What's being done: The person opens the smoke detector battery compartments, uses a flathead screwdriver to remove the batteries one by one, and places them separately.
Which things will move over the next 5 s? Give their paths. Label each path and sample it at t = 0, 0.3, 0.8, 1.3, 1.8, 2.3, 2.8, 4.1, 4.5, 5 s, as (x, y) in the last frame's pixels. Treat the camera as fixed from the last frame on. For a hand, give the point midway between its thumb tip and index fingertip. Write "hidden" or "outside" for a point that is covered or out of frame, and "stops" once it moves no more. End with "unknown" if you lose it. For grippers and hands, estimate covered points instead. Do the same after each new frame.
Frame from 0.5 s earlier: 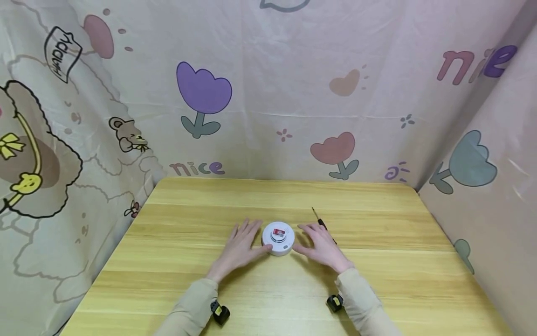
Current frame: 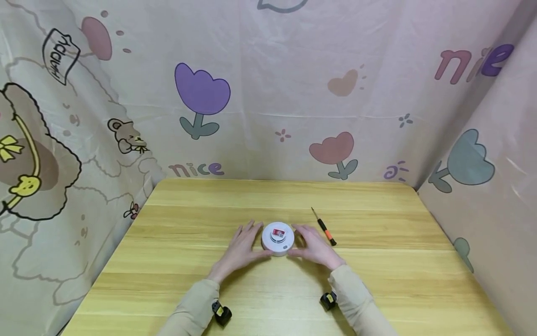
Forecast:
left hand: (262, 241) (262, 242) (265, 243) (267, 242) (265, 231) (265, 232) (266, 234) (269, 237) stops

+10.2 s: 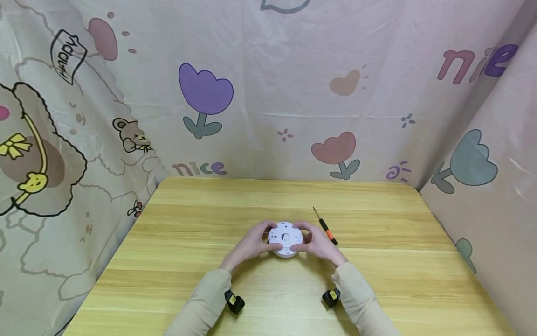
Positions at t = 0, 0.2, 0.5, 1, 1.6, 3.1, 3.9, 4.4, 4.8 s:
white mounting plate cover: (286, 237) (286, 237) (286, 238) (286, 237) (286, 237) (297, 230) (321, 216) (336, 212) (344, 216)
right hand: (287, 240) (287, 241) (287, 241) (285, 240) (286, 240) (298, 235) (324, 222) (339, 219) (346, 222)

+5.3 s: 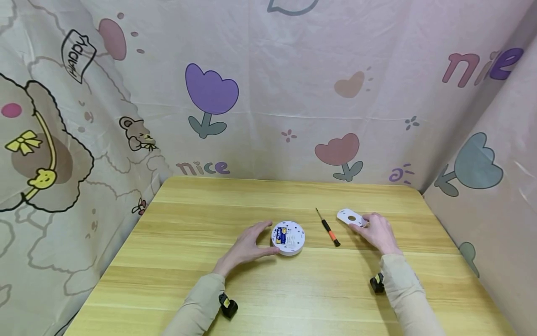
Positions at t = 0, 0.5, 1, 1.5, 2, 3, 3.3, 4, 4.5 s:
right hand: (354, 224) (353, 226) (354, 232) (356, 232) (354, 227) (351, 224) (343, 229) (331, 233) (326, 234)

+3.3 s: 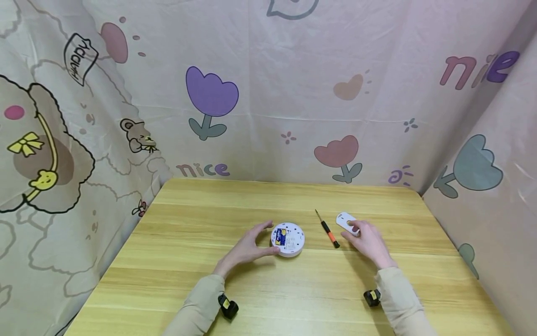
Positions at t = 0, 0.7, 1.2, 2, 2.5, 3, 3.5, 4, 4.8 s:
right hand: (343, 231) (330, 235) (325, 236) (323, 237) (323, 235) stops

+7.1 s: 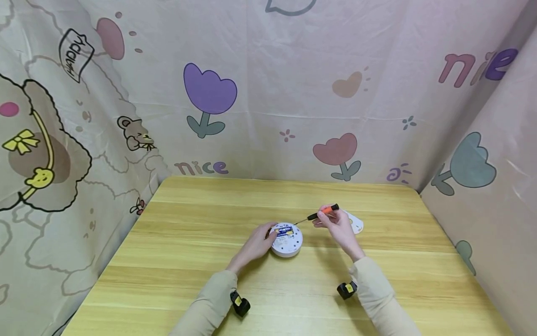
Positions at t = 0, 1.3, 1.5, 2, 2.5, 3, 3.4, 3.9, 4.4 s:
black and orange screwdriver: (316, 216) (302, 220) (301, 220) (304, 219) (308, 218) (305, 220) (309, 218) (314, 217) (314, 218)
right hand: (314, 215) (295, 221) (295, 222) (297, 220) (301, 219) (299, 220) (302, 219) (308, 218) (309, 219)

